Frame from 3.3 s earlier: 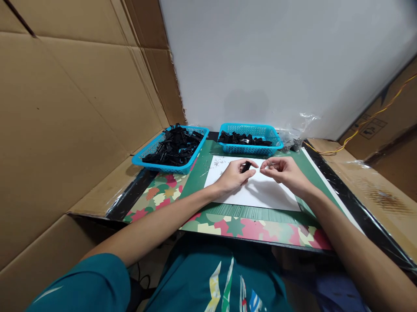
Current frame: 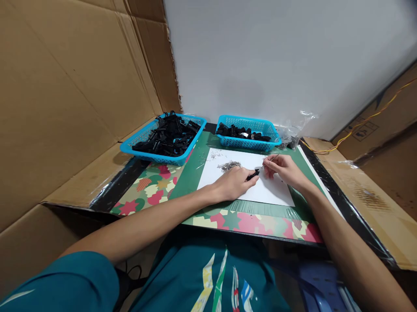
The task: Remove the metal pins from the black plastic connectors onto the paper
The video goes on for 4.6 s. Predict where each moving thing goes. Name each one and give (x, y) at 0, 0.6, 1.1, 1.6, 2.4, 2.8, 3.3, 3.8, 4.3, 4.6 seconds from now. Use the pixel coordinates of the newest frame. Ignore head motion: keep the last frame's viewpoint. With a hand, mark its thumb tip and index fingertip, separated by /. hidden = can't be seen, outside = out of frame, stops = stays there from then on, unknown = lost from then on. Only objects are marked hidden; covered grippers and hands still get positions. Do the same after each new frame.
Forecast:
black plastic connector: (253, 174) (254, 174) (254, 172) (226, 146) (230, 154) (241, 163) (249, 160) (243, 155) (253, 153) (254, 153)
thin metal pick tool: (262, 166) hidden hidden hidden hidden hidden hidden hidden (259, 176) (260, 176)
left hand: (259, 178)/(254, 186) (258, 176)/(253, 186) (258, 174)/(246, 187) (235, 143)/(238, 141) (242, 153)/(246, 155) (252, 162)/(251, 170) (252, 162)/(250, 168) (247, 157)/(252, 154) (251, 160)/(256, 148) (251, 161)/(256, 148)
right hand: (262, 160)/(265, 167) (261, 162)/(265, 173) (258, 162)/(265, 174) (253, 162)/(257, 174) (252, 164)/(252, 166) (254, 165)/(252, 165) (252, 165)/(252, 167) (256, 164)/(255, 165) (257, 164)/(252, 167) (255, 165)/(252, 169)

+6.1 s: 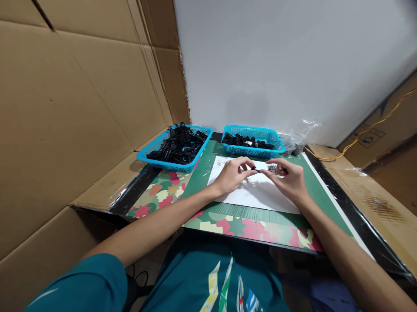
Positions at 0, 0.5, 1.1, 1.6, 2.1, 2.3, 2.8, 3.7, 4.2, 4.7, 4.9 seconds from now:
black plastic connector: (255, 170) (264, 184) (262, 182) (260, 183) (260, 181) (263, 179) (259, 136) hidden hidden hidden hidden
black plastic connector: hidden hidden hidden hidden hidden hidden hidden hidden hidden (203, 115) (232, 124)
thin metal pick tool: hidden (284, 153) (268, 164) (269, 167) (268, 167) (284, 154) hidden hidden hidden hidden hidden
left hand: (257, 171)/(255, 169) (259, 187)/(259, 183) (259, 187)/(259, 184) (259, 187)/(259, 183) (260, 185)/(259, 184) (259, 183)/(258, 179) (261, 136)/(259, 135) (202, 132)/(203, 134) (200, 135)/(202, 134) (208, 122)/(208, 116) (232, 132)/(230, 132)
right hand: (265, 167)/(267, 166) (288, 151)/(278, 160) (264, 171)/(265, 172) (260, 178)/(262, 180) (261, 178)/(261, 180) (272, 161)/(273, 164) (274, 161)/(272, 165) (273, 161)/(272, 165) (281, 170)/(283, 174) (275, 176)/(278, 180) (275, 174)/(278, 179)

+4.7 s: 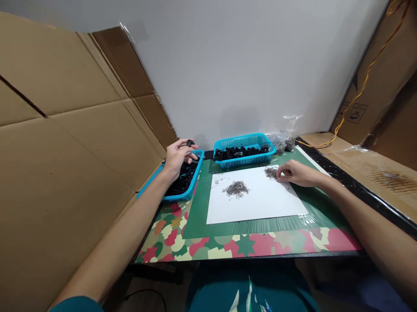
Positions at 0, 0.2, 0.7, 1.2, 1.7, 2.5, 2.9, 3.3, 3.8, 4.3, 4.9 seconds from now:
black plastic connector: (190, 143) (216, 144) (243, 170) (245, 176) (247, 176) (246, 177) (246, 178) (248, 179) (253, 183) (260, 191) (260, 192)
left hand: (195, 148)/(195, 142) (217, 152)/(217, 151) (247, 176)/(250, 180) (251, 182)/(254, 184) (251, 185)/(255, 184) (250, 185)/(255, 185) (253, 186)/(256, 185) (253, 186)/(254, 189) (254, 188)/(257, 179) (260, 198)/(264, 193) (261, 198)/(265, 192)
right hand: (275, 180)/(280, 182) (274, 178)/(280, 181) (276, 169)/(283, 172) (265, 170)/(272, 173) (267, 173)/(270, 176) (264, 177)/(268, 180) (257, 178)/(262, 180) (251, 185)/(257, 186) (265, 176)/(270, 176) (265, 187)/(270, 188) (266, 187)/(272, 189)

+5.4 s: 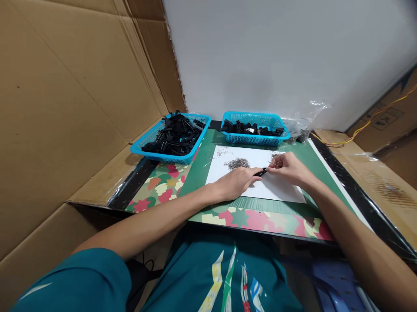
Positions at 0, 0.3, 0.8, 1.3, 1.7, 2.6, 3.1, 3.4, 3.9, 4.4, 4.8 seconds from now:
right hand: (268, 170)/(273, 174) (268, 170)/(271, 173) (266, 169)/(270, 173) (266, 168)/(268, 174) (269, 169)/(269, 173) (267, 167)/(269, 174) (276, 146)/(270, 159) (270, 160)/(268, 164) (265, 167)/(267, 169) (264, 168)/(268, 169) (263, 170)/(268, 171)

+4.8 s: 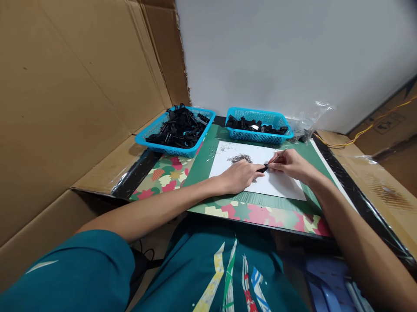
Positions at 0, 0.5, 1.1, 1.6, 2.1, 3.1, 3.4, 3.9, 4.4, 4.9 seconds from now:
black plastic connector: (263, 169) (261, 168) (237, 135) (239, 139) (242, 144) (250, 146) (252, 144) (254, 153) stops
thin metal pick tool: hidden hidden (254, 158) (255, 160) (257, 157) (266, 167) (269, 171) (262, 176) (258, 176) (254, 176)
left hand: (262, 175)/(266, 170) (263, 173)/(266, 167) (241, 138)/(243, 130) (244, 149)/(250, 149) (249, 156)/(251, 156) (253, 152)/(255, 159) (254, 155)/(257, 138) (252, 163)/(259, 156) (251, 164)/(257, 158) (250, 166)/(258, 154)
right hand: (266, 167)/(270, 168) (264, 163)/(269, 166) (256, 165)/(257, 166) (256, 164)/(256, 167) (255, 159)/(255, 164) (260, 157)/(259, 160) (265, 158)/(261, 160) (259, 163)/(254, 167) stops

